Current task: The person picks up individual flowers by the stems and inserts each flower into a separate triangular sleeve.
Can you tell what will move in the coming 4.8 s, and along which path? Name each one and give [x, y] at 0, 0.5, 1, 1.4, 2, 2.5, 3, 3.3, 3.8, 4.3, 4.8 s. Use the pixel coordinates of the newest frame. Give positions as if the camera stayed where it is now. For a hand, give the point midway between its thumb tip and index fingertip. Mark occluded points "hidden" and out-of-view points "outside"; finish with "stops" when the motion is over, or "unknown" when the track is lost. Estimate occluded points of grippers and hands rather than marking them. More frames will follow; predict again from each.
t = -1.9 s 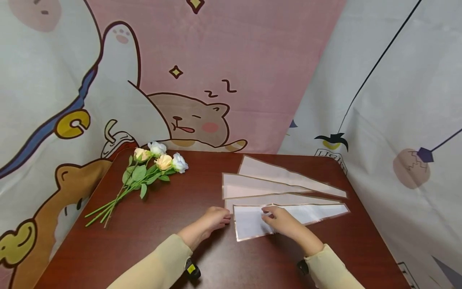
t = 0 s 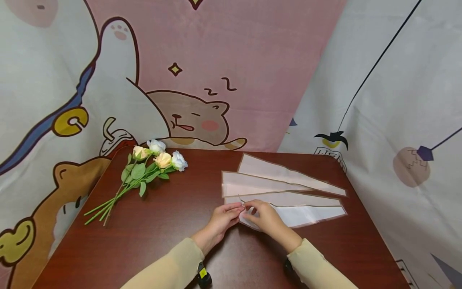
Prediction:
left hand: [244, 209] [246, 211] [242, 209] [239, 207] [235, 209] [235, 209] [233, 204] [200, 193] [131, 184] [119, 190] [116, 194]
right hand: [245, 212] [246, 209] [247, 205] [247, 208] [250, 204] [248, 205] [249, 204] [253, 204] [257, 203] stops

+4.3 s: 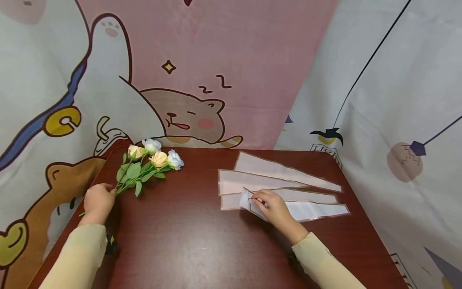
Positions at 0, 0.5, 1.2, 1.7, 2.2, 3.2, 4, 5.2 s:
peach rose with stem: [123, 172] [123, 171] [116, 159] [128, 149] [128, 152] [142, 174] [173, 182] [185, 185]
left hand: [114, 190] [111, 194] [111, 178] [131, 169] [150, 170] [180, 181] [208, 187] [220, 192]
right hand: [255, 201] [254, 202] [253, 202] [253, 202] [252, 201] [250, 200] [246, 199] [242, 199]

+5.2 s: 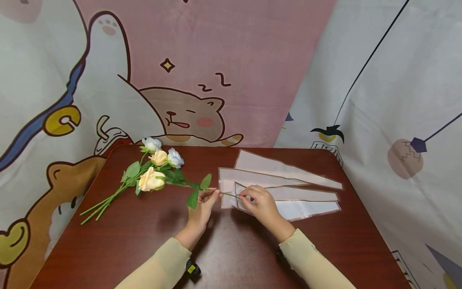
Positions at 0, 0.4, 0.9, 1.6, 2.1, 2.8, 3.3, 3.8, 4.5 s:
clear triangular flower sleeve: [287, 210] [289, 217] [285, 216] [283, 219] [284, 215] stops
peach rose with stem: [185, 184] [185, 184] [190, 184] [191, 184] [193, 186] [200, 186] [200, 186] [205, 185] [208, 187]
right hand: [242, 197] [241, 197] [237, 196] [235, 195] [238, 194] [232, 193] stops

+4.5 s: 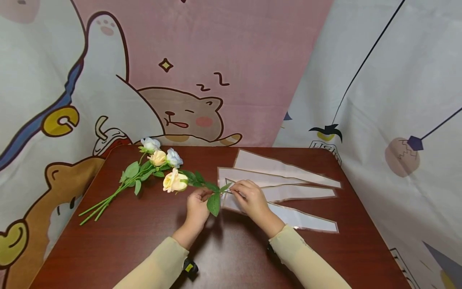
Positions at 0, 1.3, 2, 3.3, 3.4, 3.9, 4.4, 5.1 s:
peach rose with stem: [207, 186] [209, 186] [210, 187] [212, 186] [211, 185] [216, 187] [219, 188] [221, 189]

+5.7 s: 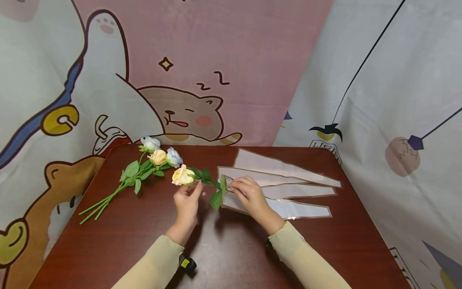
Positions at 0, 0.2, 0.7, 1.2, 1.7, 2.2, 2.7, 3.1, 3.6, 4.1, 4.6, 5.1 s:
peach rose with stem: [215, 185] [216, 185] [217, 185] [218, 185] [222, 188] [225, 190] [226, 191] [228, 192] [229, 190] [230, 191] [234, 192] [242, 193]
left hand: [203, 184] [205, 185] [206, 185] [206, 186] [211, 188] [216, 188] [217, 188] [217, 190] [208, 190] [199, 188] [205, 191] [213, 193]

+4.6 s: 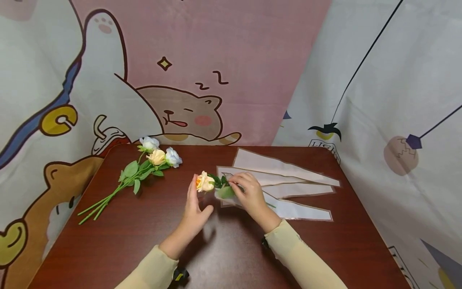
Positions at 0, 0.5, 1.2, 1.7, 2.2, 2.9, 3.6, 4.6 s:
clear triangular flower sleeve: [274, 206] [269, 204] [267, 203] [266, 201] [267, 201] [265, 202] [263, 202] [256, 199]
peach rose with stem: [233, 192] [241, 193] [244, 194] [248, 195] [251, 197] [254, 198] [253, 198] [246, 196]
left hand: [204, 191] [212, 193] [219, 192] [222, 192] [222, 196] [220, 196] [227, 207] [219, 199]

